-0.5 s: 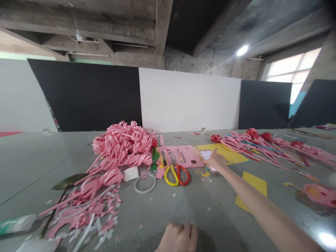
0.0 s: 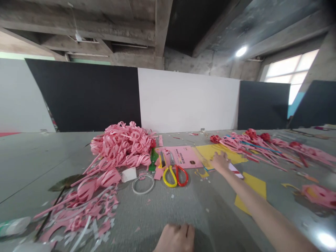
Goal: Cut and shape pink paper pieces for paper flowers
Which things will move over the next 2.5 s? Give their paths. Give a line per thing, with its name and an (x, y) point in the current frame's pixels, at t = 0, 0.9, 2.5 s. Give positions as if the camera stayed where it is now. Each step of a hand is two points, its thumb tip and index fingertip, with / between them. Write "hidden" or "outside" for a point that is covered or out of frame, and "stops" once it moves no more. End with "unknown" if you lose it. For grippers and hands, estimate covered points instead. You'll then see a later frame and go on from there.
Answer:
left hand: (185, 231)/(189, 238) (188, 232)/(189, 238) (193, 233)/(190, 237)
right hand: (211, 160)/(214, 154) (191, 161)/(193, 159) (196, 152)/(197, 150)

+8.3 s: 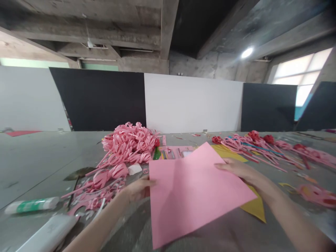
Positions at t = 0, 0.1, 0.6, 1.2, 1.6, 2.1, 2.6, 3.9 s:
pink paper sheet: (192, 195) (195, 200) (179, 219) (185, 212) (183, 215) (182, 219) (181, 222) (181, 222)
left hand: (158, 182)/(162, 179) (164, 190)/(167, 184) (176, 201)/(177, 195) (170, 197)/(168, 199) (169, 202)/(165, 208) (168, 209)/(163, 216) (165, 215)/(163, 222) (163, 214)/(162, 221)
right hand: (216, 163)/(209, 166) (218, 157)/(202, 163) (176, 195)/(174, 177) (199, 192)/(191, 176) (194, 202)/(197, 179) (193, 238)/(178, 210) unknown

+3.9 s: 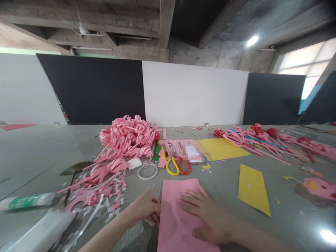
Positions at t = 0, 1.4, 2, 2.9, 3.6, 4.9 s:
pink paper sheet: (183, 218) (187, 217) (186, 216) (180, 212) (185, 199) (194, 212)
left hand: (163, 211)/(163, 217) (190, 239)/(183, 204) (189, 237)/(182, 202) (182, 231)/(177, 202) (160, 185)/(161, 182) (169, 172)/(170, 165)
right hand: (195, 239)/(179, 206) (195, 206)/(189, 183) (193, 203)/(186, 181) (193, 228)/(183, 202) (202, 188)/(200, 182) (190, 179)/(189, 184)

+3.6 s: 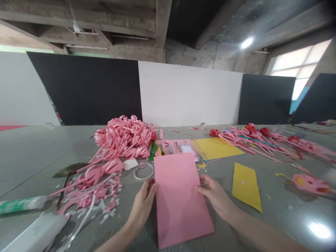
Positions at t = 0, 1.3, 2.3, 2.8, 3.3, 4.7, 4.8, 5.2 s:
pink paper sheet: (180, 198) (189, 210) (175, 209) (193, 196) (182, 202) (177, 179) (176, 174) (174, 166)
left hand: (156, 184)/(157, 182) (165, 172)/(166, 165) (166, 178)/(166, 186) (143, 161)/(140, 171) (172, 173)/(170, 174) (161, 160)/(153, 168) (161, 157)/(156, 164) (158, 158)/(158, 159)
right hand: (197, 187)/(195, 181) (186, 178)/(184, 183) (187, 174)/(185, 180) (208, 164)/(207, 170) (198, 166)/(197, 173) (222, 139)/(218, 142) (214, 141)/(209, 144) (191, 162)/(189, 158)

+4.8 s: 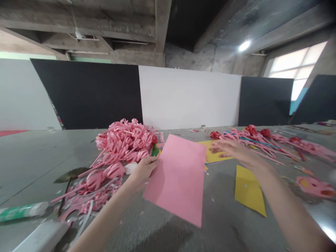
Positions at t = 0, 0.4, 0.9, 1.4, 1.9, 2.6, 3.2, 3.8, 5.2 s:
pink paper sheet: (178, 178) (176, 170) (180, 173) (184, 185) (177, 178) (224, 218) (194, 204) (181, 203) (185, 206)
yellow and black utility knife: (163, 154) (163, 154) (163, 154) (163, 154) (163, 154) (163, 154) (163, 154) (161, 152) (218, 176)
left hand: (163, 161)/(158, 168) (160, 162)/(160, 163) (178, 178)/(166, 159) (196, 185)/(184, 163) (157, 165)/(154, 153) (187, 237)/(196, 217) (193, 230)/(192, 232) (191, 230)/(194, 227) (194, 231)/(195, 228)
right hand: (215, 145)/(211, 147) (193, 165)/(191, 161) (190, 166)/(192, 163) (183, 176)/(180, 165) (195, 160)/(192, 157) (218, 190)/(207, 187) (188, 171)/(184, 169) (159, 157)/(164, 151) (171, 165)/(177, 160)

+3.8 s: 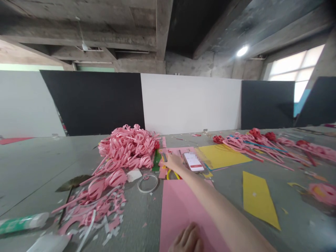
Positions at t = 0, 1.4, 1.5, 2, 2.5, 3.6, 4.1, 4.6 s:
pink paper sheet: (186, 213) (191, 217) (191, 217) (191, 217) (191, 217) (205, 225) (183, 218) (179, 221)
scissors with yellow and red handles: (174, 173) (174, 171) (173, 170) (174, 162) (162, 168) (170, 166) stops
yellow and black utility knife: (164, 158) (225, 184) (225, 184) (225, 184) (225, 184) (219, 177) (219, 177) (198, 210)
left hand: (199, 245)/(202, 241) (202, 246)/(203, 242) (201, 244)/(203, 241) (202, 244)/(204, 240) (203, 246)/(204, 241) (171, 207)/(169, 191) (153, 191)/(155, 186) (154, 196)/(159, 191)
right hand: (162, 163)/(167, 157) (175, 171)/(181, 166) (174, 178)/(179, 166) (175, 165)/(179, 163) (166, 166)/(168, 164) (222, 184)/(220, 175) (216, 180)/(218, 167) (202, 224)/(193, 197)

